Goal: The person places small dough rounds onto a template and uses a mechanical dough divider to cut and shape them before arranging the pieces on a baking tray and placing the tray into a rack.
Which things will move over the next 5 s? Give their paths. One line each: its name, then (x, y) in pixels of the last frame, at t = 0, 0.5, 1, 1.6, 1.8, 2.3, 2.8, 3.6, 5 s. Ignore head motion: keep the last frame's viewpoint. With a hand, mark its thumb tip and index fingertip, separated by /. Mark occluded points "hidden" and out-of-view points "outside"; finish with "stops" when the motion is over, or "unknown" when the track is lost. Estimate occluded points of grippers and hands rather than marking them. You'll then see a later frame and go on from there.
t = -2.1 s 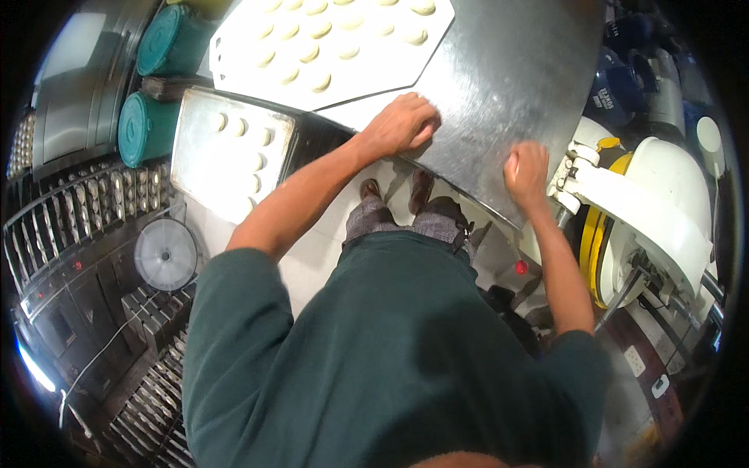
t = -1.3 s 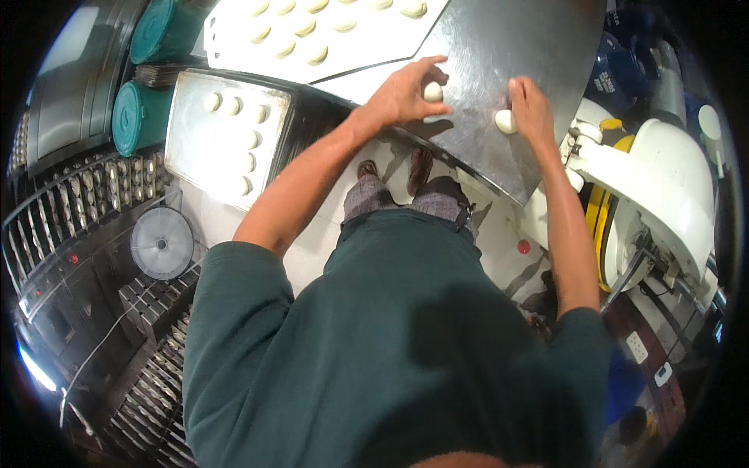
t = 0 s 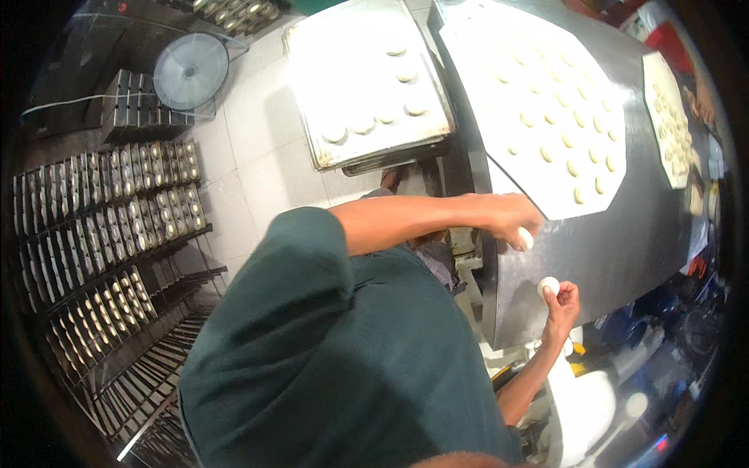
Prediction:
dough ball: (524, 239) (389, 28) stops
dough ball: (549, 287) (447, 147) (382, 10) (373, 5) stops
dough ball: hidden (532, 93) (532, 93) (532, 93) (525, 75) (449, 72) (360, 83) (325, 100) (325, 100)
dough ball: hidden (562, 88) (562, 88) (562, 88) (546, 74) (533, 58) (514, 36) (319, 73) (319, 73)
dough ball: hidden hidden hidden hidden hidden hidden (341, 85) (313, 61) (312, 51)
dough ball: hidden hidden hidden hidden hidden hidden (523, 27) (346, 54) (307, 29)
left hand: (514, 244)/(524, 227) (394, 30)/(389, 23) (371, 51)/(363, 44) (498, 41)/(497, 33) (529, 66)/(527, 52) (536, 94)/(531, 85) (363, 82)/(355, 76) (315, 60)/(312, 55) (529, 58)/(529, 46)
right hand: (543, 287)/(554, 286) (444, 150)/(458, 137) (376, 7)/(387, 4) (547, 46)/(551, 46) (546, 52)/(548, 47) (570, 63)/(574, 64) (506, 30)/(513, 30) (341, 60)/(346, 51) (561, 79)/(571, 75)

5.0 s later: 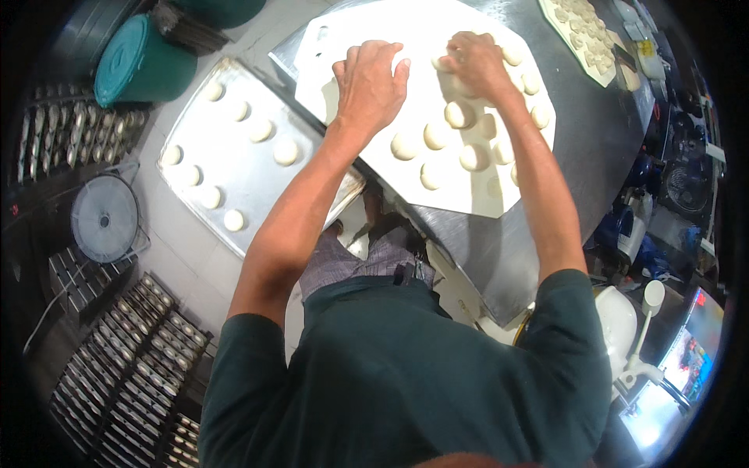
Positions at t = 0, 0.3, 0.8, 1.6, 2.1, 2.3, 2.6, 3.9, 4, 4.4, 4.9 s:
metal baking tray: (248, 158) (248, 158) (248, 158) (248, 158) (248, 158) (248, 158) (248, 158) (255, 169) (253, 168) (242, 167) (187, 325)
dough ball: (238, 110) (238, 110) (238, 110) (238, 110) (238, 110) (238, 110) hidden (225, 124) (223, 129) (214, 148) (155, 335)
dough ball: (214, 90) (214, 90) (214, 90) (214, 90) (214, 90) (214, 90) hidden (207, 103) (202, 108) (194, 126) (137, 326)
dough ball: (234, 220) (234, 220) (234, 220) (234, 220) (234, 220) (234, 220) (234, 220) (230, 219) (230, 220) (229, 231) (211, 358)
dough ball: (209, 197) (209, 197) (209, 197) (209, 197) hidden hidden hidden (205, 200) (205, 203) (203, 214) (191, 364)
dough ball: (190, 175) (190, 175) (190, 175) (190, 175) (190, 175) (190, 175) (190, 175) (187, 185) (182, 187) (179, 204) (173, 362)
dough ball: (172, 154) (172, 154) (172, 154) (172, 154) (172, 154) (172, 154) (172, 154) hidden hidden (160, 193) (153, 356)
dough ball: hidden (464, 81) (381, 116) (263, 185) (260, 190) (260, 190) (260, 190) (257, 189) (255, 189) (253, 198) (203, 345)
dough ball: (445, 61) (525, 45) (439, 71) (266, 168) (234, 169) (234, 169) (234, 169) (231, 166) (230, 168) (225, 179) (183, 344)
dough ball: hidden hidden hidden hidden (207, 163) (218, 141) (201, 156) (202, 159) (199, 162) (192, 186) (167, 356)
dough ball: hidden hidden hidden (285, 151) (253, 141) (266, 150) (196, 124) hidden hidden (171, 176) (149, 353)
left hand: (405, 67)/(398, 48) (466, 80)/(452, 63) (483, 36)/(471, 30) (261, 188)/(248, 176) (214, 164)/(205, 154) (221, 139)/(211, 129) (205, 181)/(187, 175) (236, 244)/(236, 241) (237, 245)/(236, 241) (245, 246)/(251, 242) (232, 378)/(236, 371)
right hand: (448, 56)/(456, 42) (521, 37)/(514, 31) (519, 57)/(527, 56) (268, 168)/(274, 148) (245, 158)/(247, 135) (257, 154)/(260, 136) (195, 128)/(198, 114) (329, 162)/(350, 158) (324, 161)/(346, 158) (318, 158)/(338, 134) (203, 302)/(210, 289)

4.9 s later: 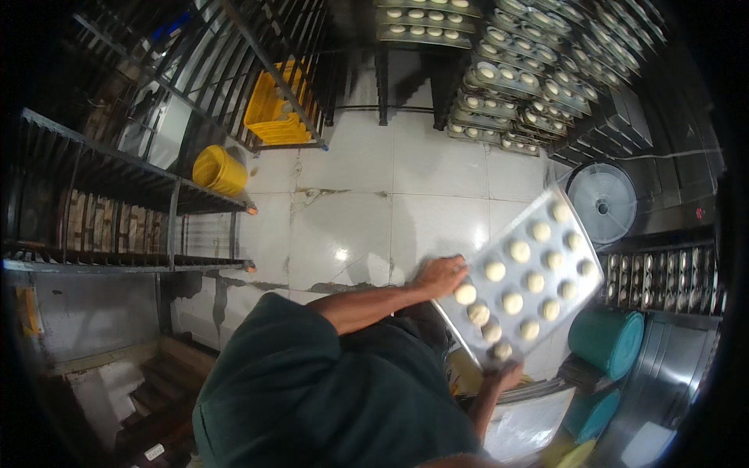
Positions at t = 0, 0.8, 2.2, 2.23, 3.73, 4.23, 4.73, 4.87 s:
metal baking tray: (527, 281) (424, 96) hidden hidden hidden hidden hidden hidden
dough ball: (568, 289) (448, 63) hidden hidden hidden hidden hidden hidden
dough ball: (585, 267) (444, 51) hidden hidden hidden hidden hidden hidden
dough ball: (495, 271) (392, 104) hidden hidden hidden hidden hidden hidden
dough ball: (520, 250) (392, 81) hidden hidden hidden hidden hidden hidden
dough ball: (541, 230) (392, 61) hidden hidden hidden hidden hidden hidden
dough ball: (562, 212) (392, 48) hidden hidden hidden hidden hidden hidden
dough ball: (513, 303) (425, 104) hidden hidden hidden hidden hidden hidden
dough ball: (534, 282) (422, 83) hidden hidden hidden hidden hidden hidden
dough ball: (554, 261) (418, 61) hidden hidden hidden hidden hidden hidden
dough ball: (573, 241) (417, 46) hidden hidden hidden hidden hidden hidden
left hand: (465, 270)/(460, 271) (371, 114)/(372, 125) (398, 49)/(403, 49) (398, 51)/(402, 52) (452, 451)/(454, 452) outside outside outside
right hand: (520, 357)/(514, 352) (479, 130)/(474, 136) (461, 140)/(462, 145) (458, 130)/(459, 134) outside outside outside outside

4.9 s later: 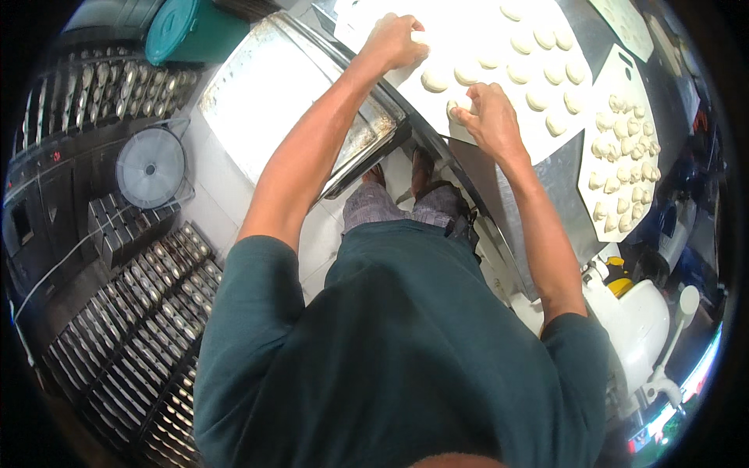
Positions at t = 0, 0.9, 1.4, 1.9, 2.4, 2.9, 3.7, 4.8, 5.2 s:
dough ball: (419, 44) (333, 137) (303, 164) (296, 167) stops
dough ball: (456, 111) (440, 86) (317, 153) stops
dough ball: (467, 74) (368, 115) (327, 137) (328, 134) (332, 129) stops
dough ball: hidden hidden hidden hidden hidden hidden (494, 60) (318, 104) (317, 103)
dough ball: hidden hidden hidden hidden hidden hidden (519, 103) (394, 71) (295, 83)
dough ball: hidden hidden hidden hidden hidden hidden hidden (426, 60) (368, 59)
left hand: (423, 50)/(412, 27) (346, 141)/(340, 127) (302, 166)/(297, 151) (298, 174)/(288, 153) (317, 181)/(302, 157) (343, 180)/(327, 147) (499, 66)/(490, 49) (317, 106)/(307, 103) (280, 115)/(276, 109)
right hand: (462, 108)/(473, 100) (443, 80)/(453, 69) (321, 144)/(329, 131) (322, 138)/(329, 122) (342, 135)/(333, 111) (341, 162)/(331, 131) (517, 98)/(523, 95) (389, 69)/(402, 60) (290, 81)/(299, 70)

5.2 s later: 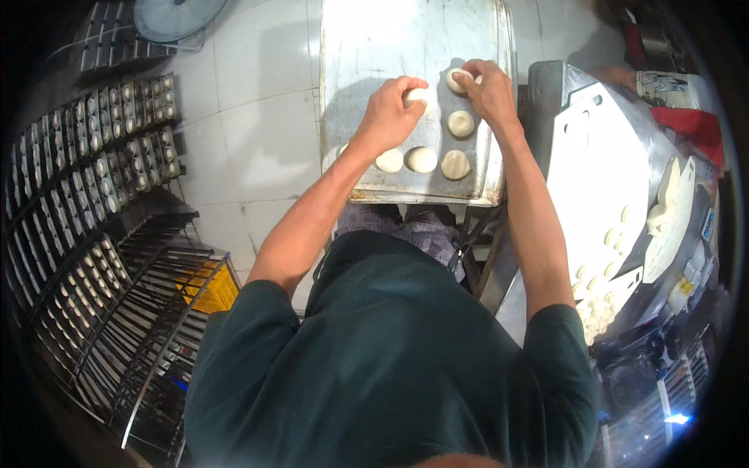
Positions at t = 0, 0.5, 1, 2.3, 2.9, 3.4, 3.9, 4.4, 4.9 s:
dough ball: (415, 97) (460, 45) stops
dough ball: (545, 155) (494, 87) (465, 6) (459, 3) stops
dough ball: hidden hidden hidden hidden (522, 160) (356, 69) stops
dough ball: hidden hidden hidden hidden hidden (327, 94) (357, 36) stops
dough ball: hidden hidden hidden hidden (549, 170) (474, 95) (394, 41) outside outside
left hand: (426, 101)/(421, 84) (465, 43)/(453, 20) (421, 96)/(414, 73) (605, 235)/(606, 225) (363, 110)/(349, 99) (338, 94)/(327, 78) (362, 34)/(344, 16) (337, 91)/(321, 72) (572, 216)/(582, 205)
right hand: (458, 75)/(470, 71) (492, 83)/(497, 74) (458, 1)/outside (624, 237)/(621, 236) (529, 156)/(536, 152) (362, 64)/(372, 49) (393, 38)/(402, 26) (375, 4)/outside (606, 280)/(608, 276)

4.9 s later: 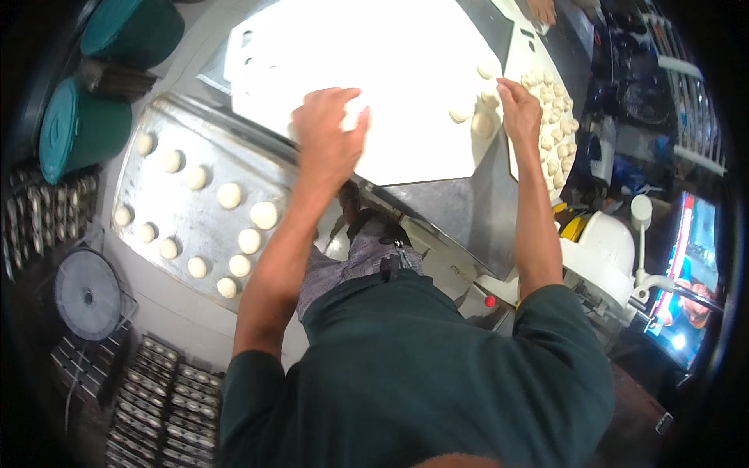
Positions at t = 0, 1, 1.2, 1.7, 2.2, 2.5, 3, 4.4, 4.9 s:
dough ball: (490, 97) (490, 95) (523, 146) hidden hidden hidden hidden hidden hidden
left hand: (365, 115)/(356, 96) (489, 125)/(493, 111) (483, 135)/(491, 125) (484, 213)/(489, 206) (492, 218)/(498, 212) (477, 213)/(485, 206) (472, 213)/(484, 206) (490, 211)/(495, 206) (489, 208)/(495, 202)
right hand: (497, 84)/(496, 77) (490, 101)/(491, 83) (515, 154)/(518, 141) (495, 210)/(498, 207) (503, 211)/(504, 208) (496, 239)/(497, 236) (494, 245)/(493, 243) (500, 213)/(501, 209) (500, 209)/(502, 206)

